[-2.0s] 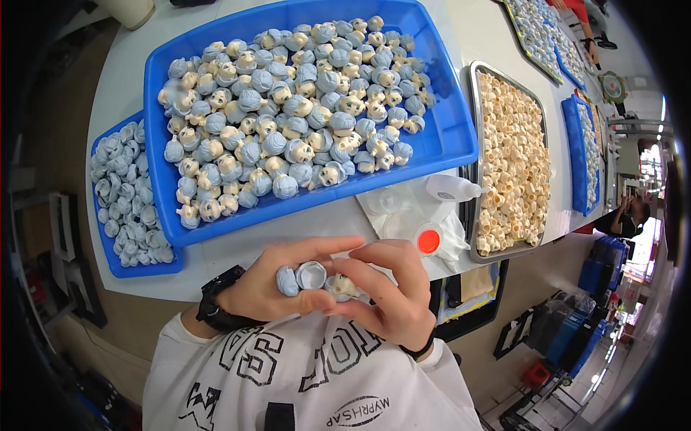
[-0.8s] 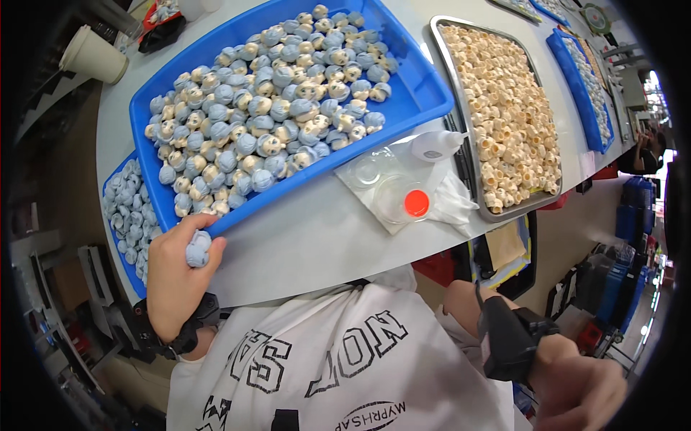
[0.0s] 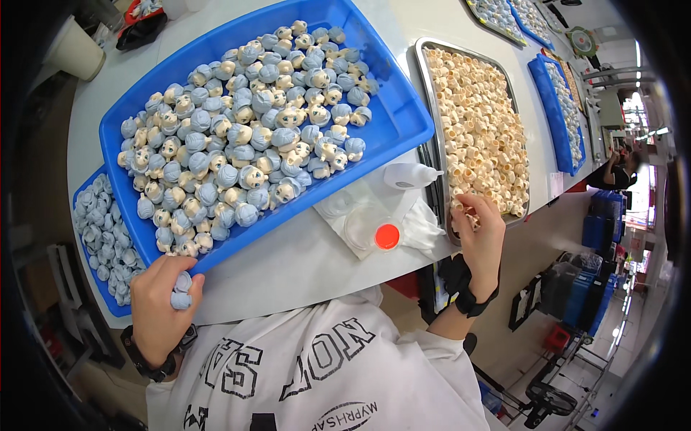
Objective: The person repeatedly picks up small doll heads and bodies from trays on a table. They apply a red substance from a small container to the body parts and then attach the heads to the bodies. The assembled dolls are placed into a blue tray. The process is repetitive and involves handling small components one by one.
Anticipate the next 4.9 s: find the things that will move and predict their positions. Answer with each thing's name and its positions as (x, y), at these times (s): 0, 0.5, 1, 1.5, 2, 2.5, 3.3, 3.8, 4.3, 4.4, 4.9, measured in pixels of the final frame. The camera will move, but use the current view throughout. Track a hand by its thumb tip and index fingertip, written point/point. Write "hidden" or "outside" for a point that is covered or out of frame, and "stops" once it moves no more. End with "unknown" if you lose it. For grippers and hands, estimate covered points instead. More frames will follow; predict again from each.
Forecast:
cream doll head: (462, 209) (468, 304) (392, 303) (397, 243) (400, 246) (403, 249) (323, 313) (310, 323) (224, 238) hidden hidden
bunch of light blue doll hair pieces: (180, 291) (237, 342) (282, 293) (275, 283) (273, 286) (273, 289) (281, 310) (272, 306) (231, 290) (238, 287) (277, 287)
light blue doll hair piece: hidden hidden hidden (295, 275) (300, 282) (307, 288) (313, 311) (298, 322) (216, 248) hidden hidden
left hand: (198, 280)/(190, 265) (270, 342)/(267, 324) (305, 310)/(317, 277) (294, 295)/(310, 262) (299, 301)/(312, 262) (306, 309)/(303, 274) (312, 325)/(311, 299) (296, 341)/(296, 309) (222, 298)/(272, 290) (216, 278)/(278, 274) (283, 292)/(309, 280)
right hand: (458, 212)/(465, 199) (447, 323)/(472, 301) (385, 310)/(388, 282) (403, 256)/(402, 234) unknown

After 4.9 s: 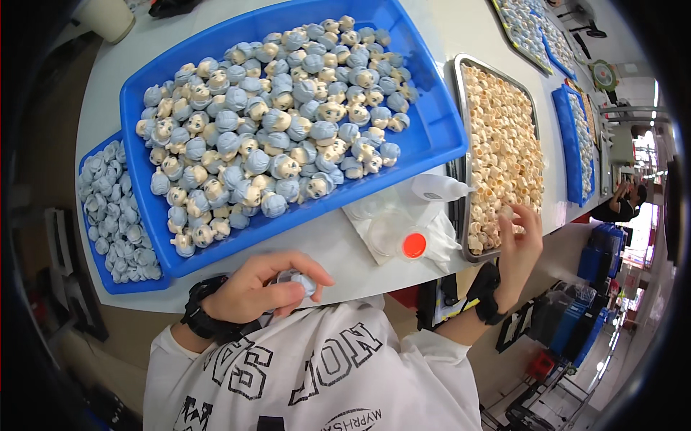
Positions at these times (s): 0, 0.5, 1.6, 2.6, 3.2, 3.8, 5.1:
cream doll head: (506, 213) (383, 320) (415, 248) (347, 304) (341, 318) (227, 197) hidden
bunch of light blue doll hair pieces: (294, 283) (279, 288) (276, 280) (295, 287) (301, 311) (259, 274) (302, 304)
light blue doll hair piece: hidden (303, 271) (305, 284) (334, 299) (330, 316) (238, 214) hidden
left hand: (300, 290)/(328, 279) (294, 263)/(327, 261) (305, 305)/(316, 269) (331, 320)/(338, 281) (332, 325)/(338, 255) (216, 251)/(281, 253) (326, 318)/(330, 318)
right hand: (504, 217)/(513, 208) (376, 333)/(370, 313) (420, 258)/(426, 239) (350, 316)/(358, 292) (323, 332)/(339, 294) (478, 254)/(502, 229) (341, 320)/(342, 301)

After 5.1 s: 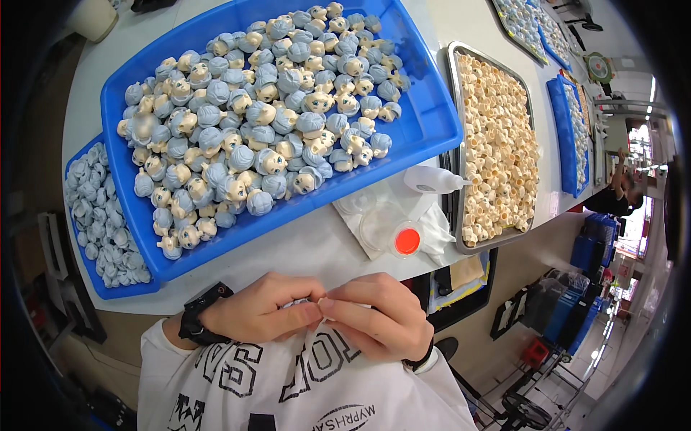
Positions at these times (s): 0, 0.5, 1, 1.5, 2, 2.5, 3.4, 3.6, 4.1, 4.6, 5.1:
cream doll head: (325, 305) (418, 247) (410, 246) (415, 250) (355, 305) (325, 305) (215, 234) hidden hidden hidden hidden
cream doll head: hidden hidden hidden hidden hidden hidden hidden hidden (523, 208) (450, 284) (431, 258)
bunch of light blue doll hair pieces: (294, 304) (303, 283) (304, 278) (276, 286) (270, 289) (272, 294) (241, 295) (267, 290) stops
light blue doll hair piece: hidden hidden hidden (312, 280) (321, 291) (315, 302) (230, 255) hidden hidden hidden hidden
left hand: (318, 318)/(322, 317) (315, 300)/(333, 279) (307, 282)/(333, 265) (308, 292)/(325, 268) (311, 308)/(325, 274) (311, 317)/(319, 270) (199, 313)/(286, 268) (272, 302)/(298, 258) (292, 259)/(317, 260) (289, 248)/(322, 249) (282, 265)/(306, 267)
right hand: (334, 319)/(333, 301) (414, 258)/(433, 240) (406, 258)/(424, 240) (413, 259)/(430, 246) (354, 315)/(369, 298) (322, 326)/(326, 287) (422, 306)/(464, 254) (508, 210)/(522, 186) (520, 211)/(526, 201) (445, 302)/(444, 266) (419, 268)/(439, 246)

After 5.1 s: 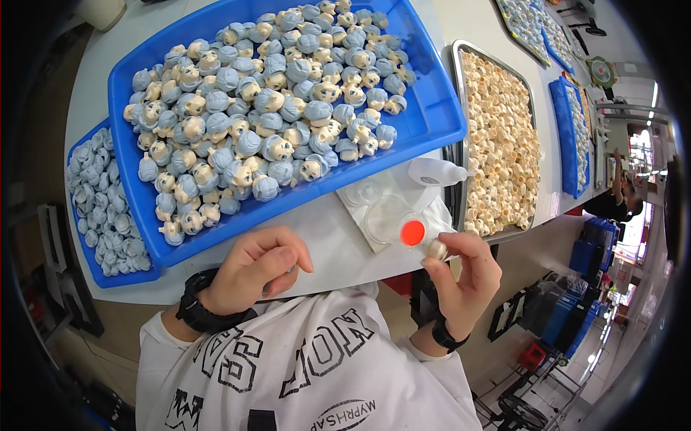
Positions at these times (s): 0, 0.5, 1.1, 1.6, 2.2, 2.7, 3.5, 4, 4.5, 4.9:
cream doll head: (435, 250) (419, 236) (419, 241) (337, 294) (316, 280) (322, 287) hidden hidden hidden hidden
cream doll head: hidden hidden hidden hidden hidden hidden hidden (508, 254) (317, 301) (331, 320)
light blue doll hair piece: (300, 246) (296, 247) (305, 253) (315, 274) (308, 289) (312, 294) hidden hidden hidden hidden
light blue doll hair piece: hidden hidden hidden hidden hidden hidden (272, 294) (295, 280) (289, 285) (297, 281)
left hand: (287, 252)/(310, 255) (286, 236)/(317, 242) (290, 243)/(326, 241) (308, 274)/(335, 258) (303, 272)/(319, 216) (303, 290)/(329, 262) (282, 314)/(306, 257) (317, 298)/(336, 284) (314, 317)/(318, 296) (309, 311)/(324, 286)
right hand: (422, 259)/(443, 238) (408, 247)/(429, 228) (407, 252)/(430, 235) (330, 314)/(349, 285) (307, 301)/(322, 262) (305, 307)/(334, 279) (509, 220)/(515, 217) (501, 252)/(509, 242) (324, 311)/(328, 290) (338, 324)/(339, 304)

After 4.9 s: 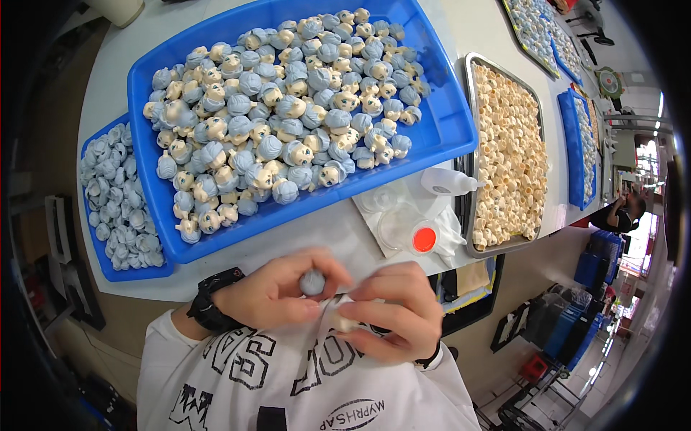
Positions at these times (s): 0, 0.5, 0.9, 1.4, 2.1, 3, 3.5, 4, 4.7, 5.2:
cream doll head: (344, 321) (433, 256) (432, 245) (428, 248) (431, 249) (342, 288) (335, 288) (333, 310) hidden hidden
light blue doll hair piece: (312, 282) (322, 274) (319, 267) (327, 261) (332, 260) (330, 279) (325, 284) (331, 320) hidden hidden
left hand: (323, 311)/(337, 288) (321, 276)/(346, 270) (313, 262)/(335, 260) (316, 261)/(342, 250) (320, 277)/(340, 242) (323, 300)/(339, 262) (319, 295)/(331, 231) (317, 324)/(330, 255) (206, 269)/(157, 221) (126, 230)/(84, 176)
right hand: (350, 325)/(353, 305) (428, 269)/(447, 247) (428, 257)/(444, 238) (426, 260)/(441, 242) (427, 260)/(443, 245) (341, 301)/(353, 279) (318, 319)/(340, 273) (309, 327)/(336, 300) (305, 314)/(297, 263) (311, 294)/(305, 264)

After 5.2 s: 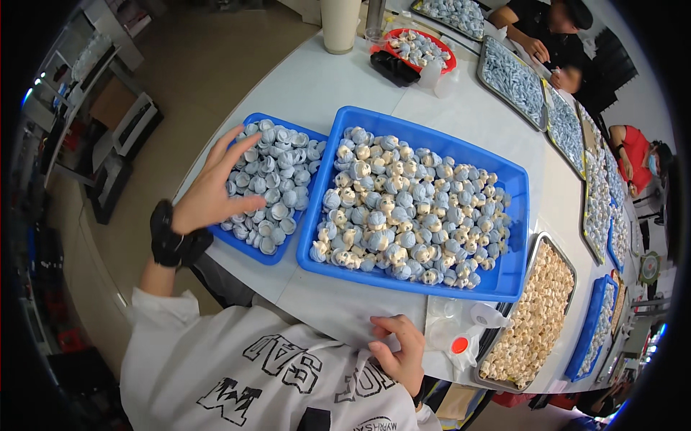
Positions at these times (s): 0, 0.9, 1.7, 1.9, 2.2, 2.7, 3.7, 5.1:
large bunch of light blue doll hair pieces: (268, 219) hidden (275, 210) (273, 210) (273, 213) (270, 213) (307, 262) (361, 336)
left hand: (262, 208)/(260, 142) (288, 243)/(301, 211) (280, 228)/(285, 214) (275, 232)/(283, 213) (278, 243)/(287, 215) (275, 227)/(282, 214) (306, 225)/(331, 241) (366, 324)/(371, 335)
right hand: (365, 343)/(376, 321) (378, 331)/(382, 318) (381, 329)/(383, 319) (380, 329)/(383, 319) (387, 328)/(387, 320) (386, 327)/(386, 320) (385, 341)/(390, 332) (371, 348)/(394, 334)

